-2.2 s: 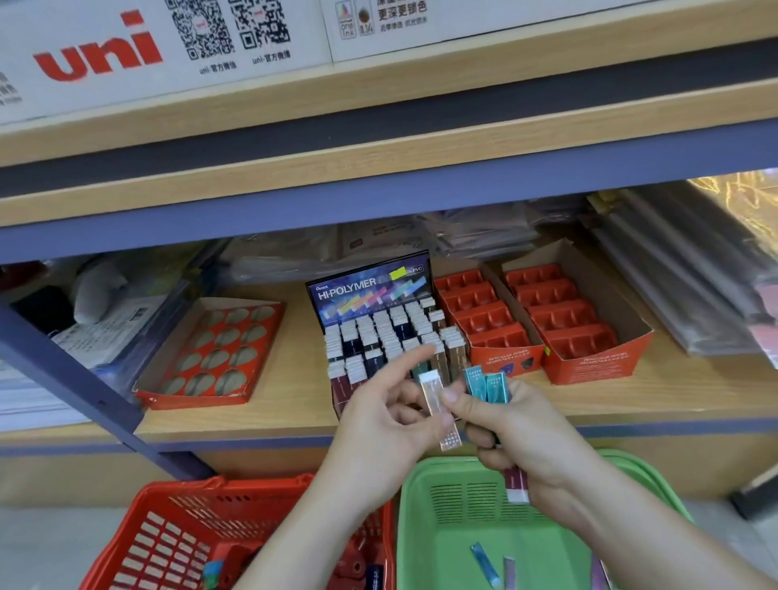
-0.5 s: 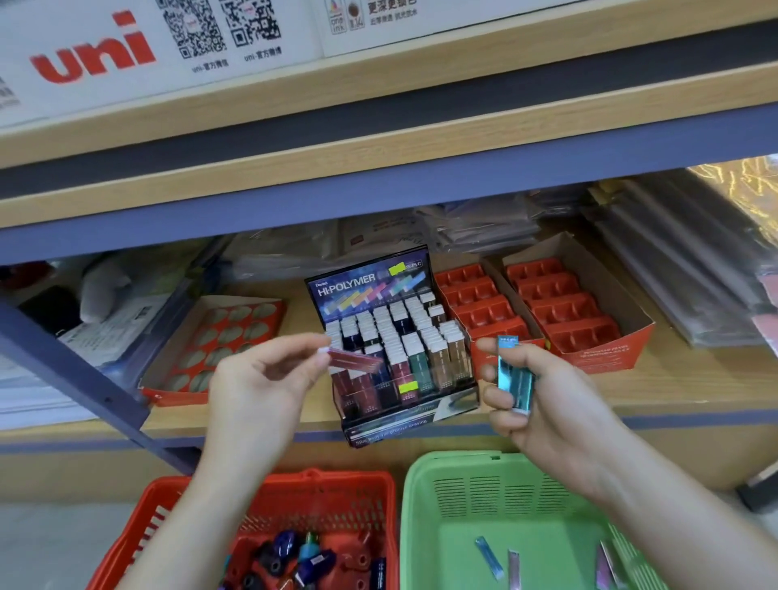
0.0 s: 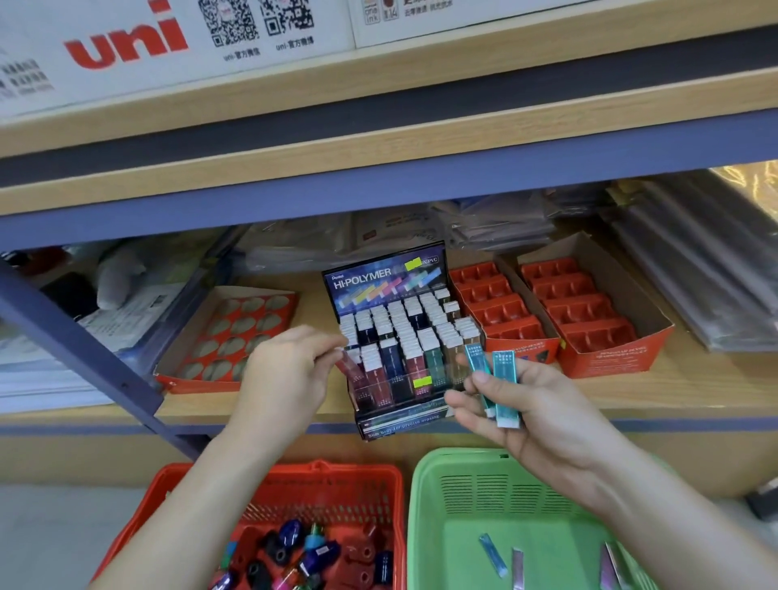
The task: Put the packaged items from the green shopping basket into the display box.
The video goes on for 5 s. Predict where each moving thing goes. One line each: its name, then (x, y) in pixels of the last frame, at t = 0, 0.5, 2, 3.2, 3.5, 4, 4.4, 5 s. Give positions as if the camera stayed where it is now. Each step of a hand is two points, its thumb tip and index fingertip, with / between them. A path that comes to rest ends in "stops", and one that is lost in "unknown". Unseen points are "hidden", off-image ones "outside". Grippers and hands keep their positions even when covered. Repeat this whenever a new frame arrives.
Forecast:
teal pencil lead case: (480, 372) (465, 379) hidden hidden hidden hidden hidden hidden
teal pencil lead case: (506, 388) (498, 390) (488, 358) (433, 343) (406, 338) (428, 349) (398, 322) (456, 290)
left hand: (334, 358)/(342, 347) (347, 374)/(353, 349) (453, 343)/(461, 342) (431, 330)/(432, 318) (396, 328)/(398, 320) (424, 336)/(426, 327) (388, 312)/(393, 298) (392, 300)/(399, 299)
right hand: (468, 379)/(454, 369) (459, 391)/(444, 387) (494, 366)/(490, 349) (470, 354)/(453, 322) (432, 358)/(405, 318) (451, 360)/(414, 314) (448, 350)/(431, 319) (461, 276)/(456, 263)

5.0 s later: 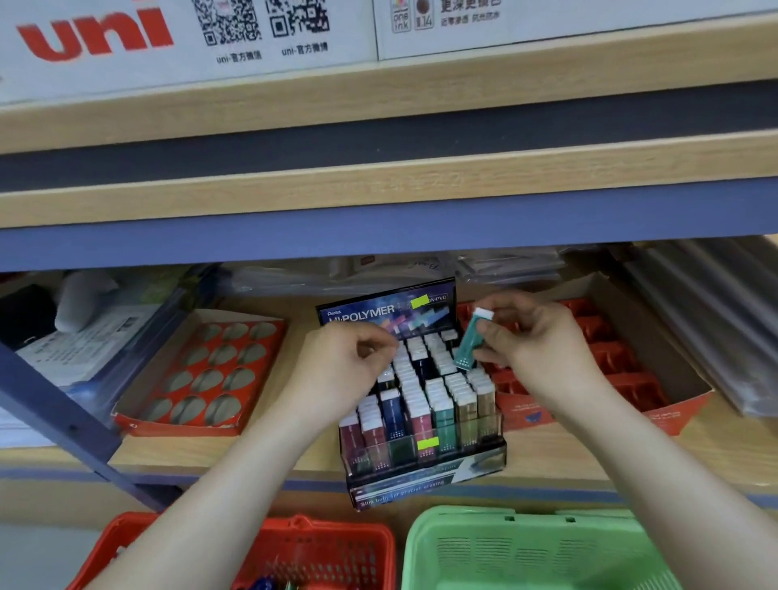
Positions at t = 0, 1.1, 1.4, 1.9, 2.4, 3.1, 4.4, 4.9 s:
teal pencil lead case: (472, 339) (437, 341) hidden hidden hidden hidden hidden hidden
left hand: (396, 345)/(404, 344) (424, 358)/(434, 340) (412, 331)/(426, 325) outside outside outside outside outside
right hand: (477, 322)/(473, 308) (456, 349)/(441, 332) (532, 389)/(518, 390) outside outside outside outside outside

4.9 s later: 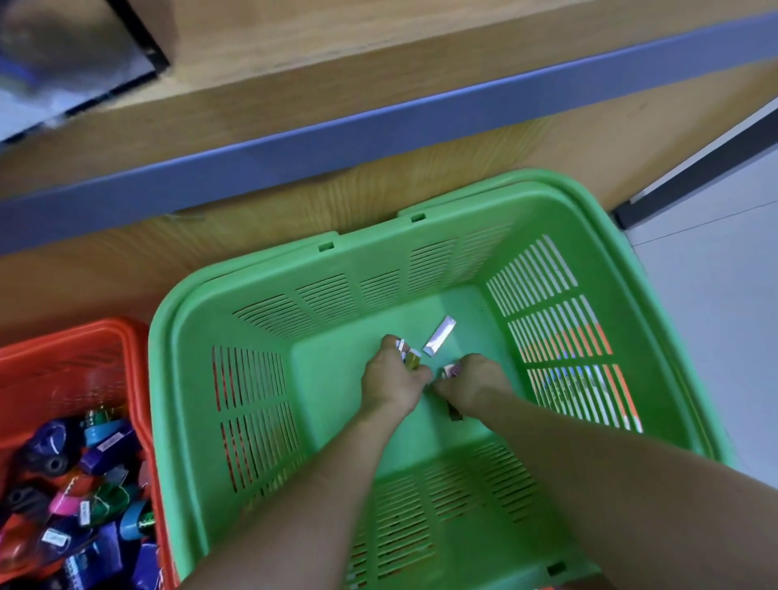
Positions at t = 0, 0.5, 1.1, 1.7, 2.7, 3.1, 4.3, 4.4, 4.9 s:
yellow pencil lead case: (412, 360) (434, 337) (258, 268) hidden hidden hidden hidden hidden hidden
left hand: (423, 366)/(407, 353) (442, 352)/(435, 354) (311, 246)/(359, 274) unknown
right hand: (436, 381)/(455, 387) (461, 355)/(458, 357) (360, 261)/(315, 284) unknown

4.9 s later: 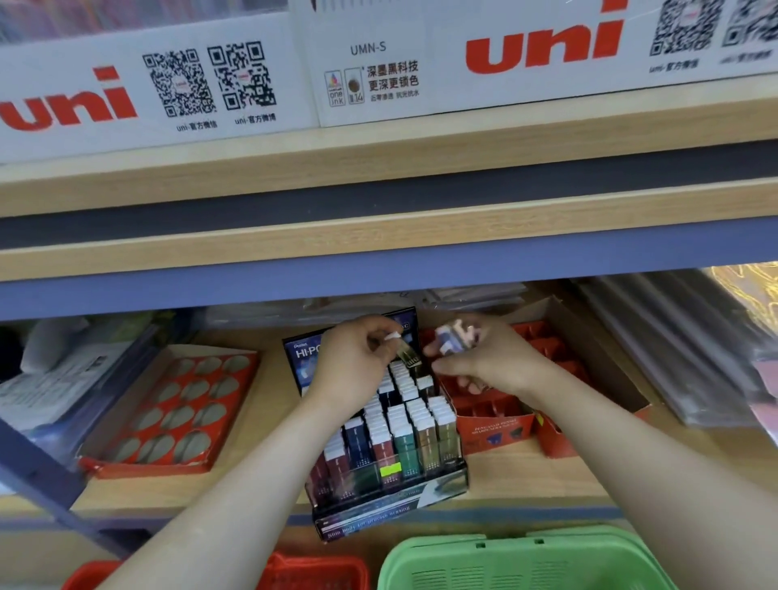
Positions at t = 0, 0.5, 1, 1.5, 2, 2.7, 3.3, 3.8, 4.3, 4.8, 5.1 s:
blue pencil lead case: (450, 339) (514, 367) (520, 396) (520, 423) (527, 424) (507, 427) (340, 411) (356, 439) hidden hidden hidden
brown pencil lead case: hidden (507, 395) (503, 428) (421, 364) (427, 376) hidden hidden hidden hidden hidden hidden
yellow pencil lead case: hidden hidden hidden hidden hidden hidden hidden (493, 516) (470, 485) (420, 502) (416, 531)
magenta pencil lead case: hidden (549, 428) (566, 423) (571, 454) (571, 456) (578, 435) (529, 479) (521, 518) (519, 512) (523, 506) (513, 496)
left hand: (398, 337)/(403, 328) (418, 354)/(415, 349) (498, 388)/(495, 389) (412, 345)/(413, 341) (432, 357)/(431, 355) (454, 350)/(455, 363) (328, 384)/(328, 385) (362, 413)/(359, 409) (440, 474)/(443, 484) (397, 508)/(398, 489) (406, 535)/(396, 541)
right hand: (430, 368)/(433, 352) (499, 392)/(483, 384) (484, 420)/(484, 402) (507, 420)/(494, 415) (515, 416)/(513, 409) (494, 425)/(513, 414) (466, 430)/(444, 413) (452, 483)/(438, 436) (461, 473)/(445, 433) (440, 511)/(443, 481) (420, 509)/(429, 470)

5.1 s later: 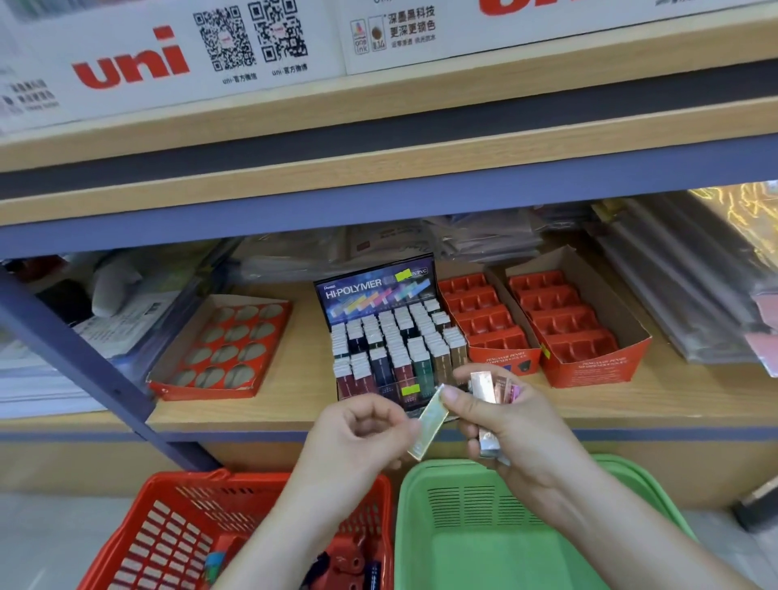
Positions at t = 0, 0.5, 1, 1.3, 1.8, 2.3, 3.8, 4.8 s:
yellow pencil lead case: (430, 422) (318, 372) (383, 366) (410, 383) (435, 386) (514, 327) (548, 320) (530, 330)
brown pencil lead case: (484, 404) (437, 395) (434, 377) (428, 382) (377, 334) (451, 336) hidden hidden
brown pencil lead case: hidden hidden (452, 390) (459, 396) (477, 399) (557, 344) (523, 358) (447, 322)
magenta pencil lead case: (513, 395) (465, 411) (479, 413) (485, 409) (502, 416) (577, 368) (558, 382) (565, 387)
left hand: (422, 424)/(414, 429) (320, 358)/(320, 341) (375, 349)/(378, 337) (416, 352)/(423, 364) (384, 314)/(397, 306) (462, 330)/(460, 320) (514, 363)/(503, 369) (454, 311)/(448, 315)
right hand: (434, 402)/(443, 380) (421, 394)/(410, 354) (427, 381)/(424, 373) (423, 389)/(426, 382) (441, 399)/(444, 383) (524, 341)/(526, 325) (530, 325)/(516, 317) (518, 334)/(518, 331)

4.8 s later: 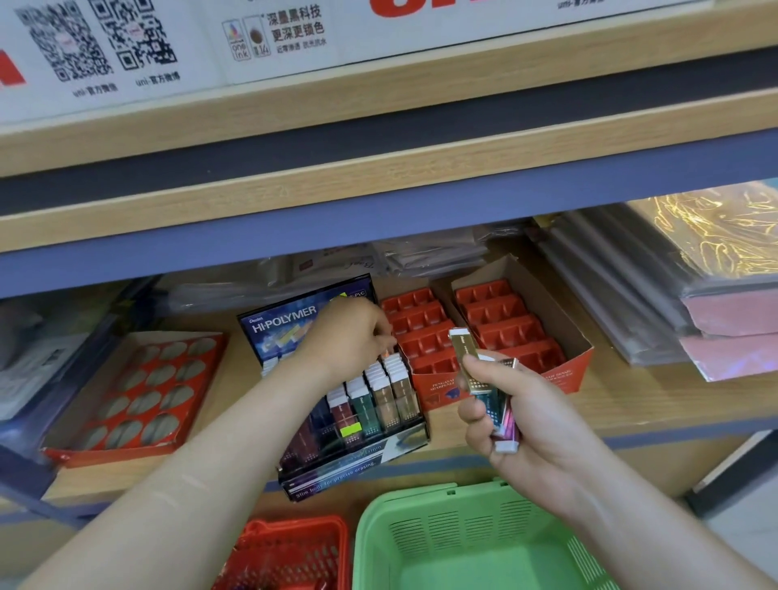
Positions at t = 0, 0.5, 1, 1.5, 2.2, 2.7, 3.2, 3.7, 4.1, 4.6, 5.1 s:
yellow pencil lead case: (468, 358) (382, 370) (263, 377) (277, 359) (291, 381) hidden hidden hidden hidden hidden hidden
teal pencil lead case: (490, 401) (445, 404) (426, 436) (423, 439) (419, 429) (397, 424) (369, 441) (333, 348) (345, 352) hidden hidden
brown pencil lead case: hidden hidden hidden hidden hidden (417, 441) (395, 447) (438, 424) (443, 407) (417, 397) (383, 412)
magenta pencil lead case: (507, 420) (471, 435) (450, 459) (448, 456) (446, 450) (427, 456) (423, 478) (456, 444) (465, 440) (476, 473) (458, 481)
left hand: (395, 335)/(390, 339) (378, 361)/(373, 348) (261, 369)/(266, 350) (270, 345)/(283, 335) (292, 372)/(297, 370) (417, 452)/(387, 434) (380, 463)/(371, 412) (330, 332)/(336, 322) (349, 350)/(349, 344) (352, 339)/(362, 351) (361, 422)/(364, 415)
right hand: (454, 365)/(457, 358) (404, 403)/(403, 384) (391, 395)/(382, 401) (398, 410)/(375, 405) (399, 405)/(376, 394) (399, 403)/(384, 380) (378, 431)/(339, 402) (420, 397)/(389, 383) (425, 388)/(394, 383) (402, 405)/(408, 385) (396, 405)/(391, 399)

